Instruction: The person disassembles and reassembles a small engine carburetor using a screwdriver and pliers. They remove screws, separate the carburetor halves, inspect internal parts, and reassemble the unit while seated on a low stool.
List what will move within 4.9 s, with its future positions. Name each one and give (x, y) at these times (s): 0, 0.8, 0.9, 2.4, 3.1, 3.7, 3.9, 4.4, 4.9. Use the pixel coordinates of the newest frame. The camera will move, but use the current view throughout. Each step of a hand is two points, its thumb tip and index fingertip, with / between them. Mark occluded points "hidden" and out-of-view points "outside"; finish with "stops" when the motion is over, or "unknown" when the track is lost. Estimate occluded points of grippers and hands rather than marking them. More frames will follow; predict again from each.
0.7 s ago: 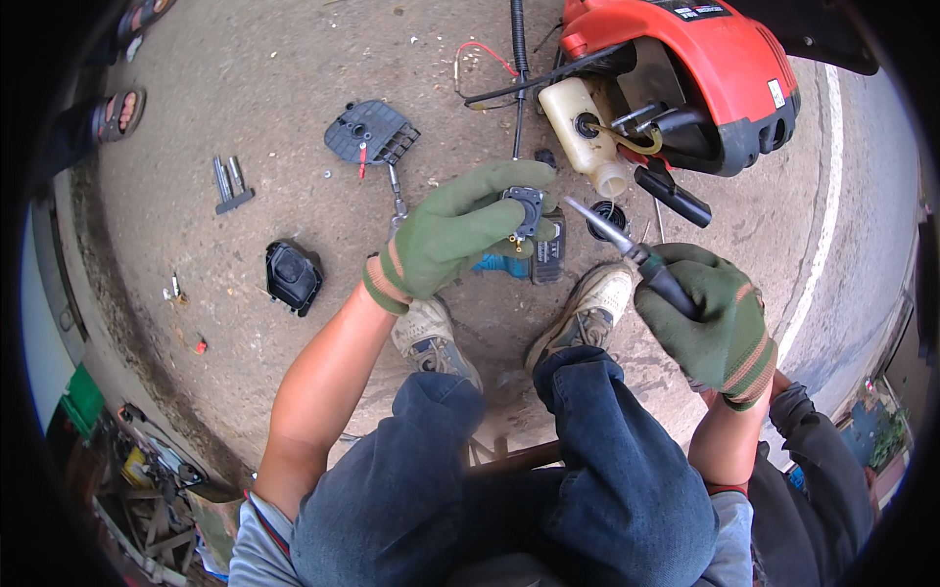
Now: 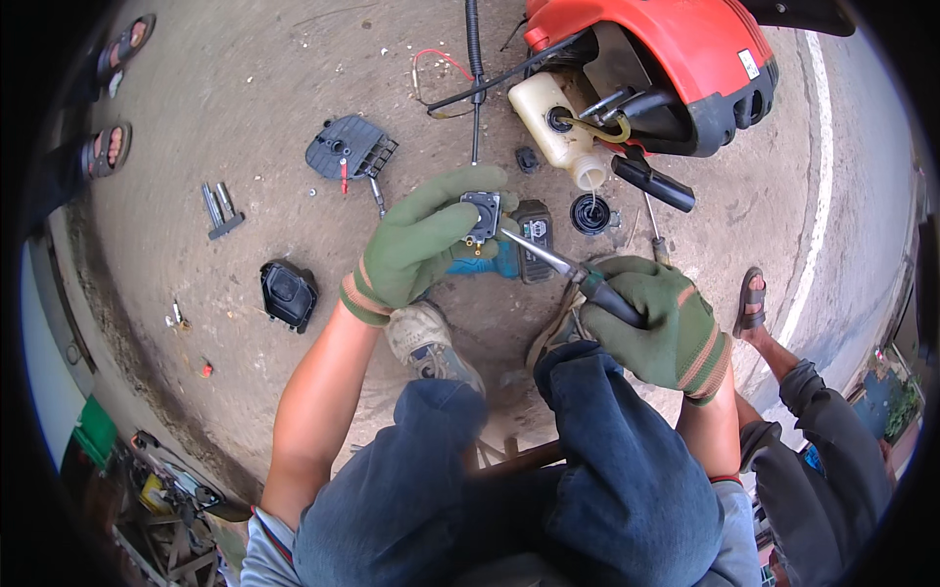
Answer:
metal carburetor body: (479, 217) (457, 218) (459, 218) (457, 201) (448, 216) (463, 218) (474, 216) (514, 214) (522, 214)
needle-nose pliers with dark handles: (579, 274) (637, 260) (639, 261) (632, 278) stops
black carburetor cover with red valve: (527, 158) (527, 158) (527, 158) (527, 158) (527, 158) (527, 158) (559, 181) (633, 243) (581, 216)
left hand: (467, 209)/(498, 177) (430, 172)/(477, 184) (432, 171)/(479, 185) (413, 171)/(463, 152) (415, 186)/(466, 174) (416, 186)/(480, 171) (419, 180)/(491, 172) (493, 209)/(525, 167) (487, 217)/(526, 166)
right hand: (595, 320)/(603, 307) (628, 279)/(631, 290) (629, 278)/(632, 290) (644, 243)/(643, 229) (545, 167)/(532, 132) (548, 166)/(543, 132) (599, 206)/(603, 175) (611, 281)/(624, 209) (561, 255)/(565, 182)

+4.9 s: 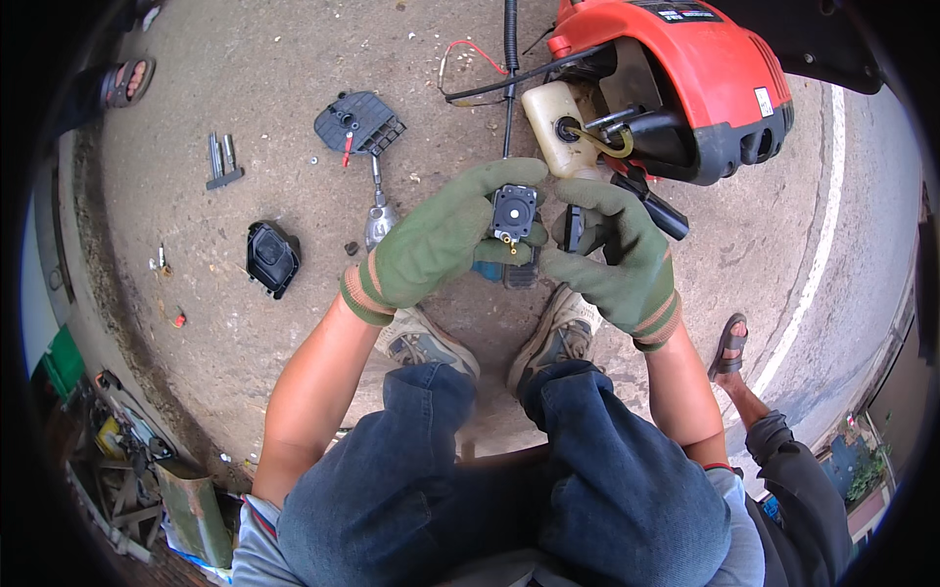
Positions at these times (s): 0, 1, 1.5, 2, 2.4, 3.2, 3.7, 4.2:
metal carburetor body: (514, 213) (506, 218) (508, 224) (493, 221) (493, 222) (496, 213) stops
black carburetor cover with red valve: (574, 229) (527, 216) stops
left hand: (477, 206)/(528, 169) (479, 184)/(522, 173) (489, 193)/(528, 172) (491, 261)/(536, 177) (495, 254)/(537, 183) (506, 243)/(535, 175) (528, 239)/(544, 186) (526, 239)/(534, 185)
right hand: (547, 262)/(563, 191) (511, 274)/(511, 172) (544, 262)/(525, 165) (559, 226)/(491, 170) (554, 226)/(485, 181) (569, 232)/(563, 174) (540, 221)/(540, 223) (537, 221)/(534, 221)

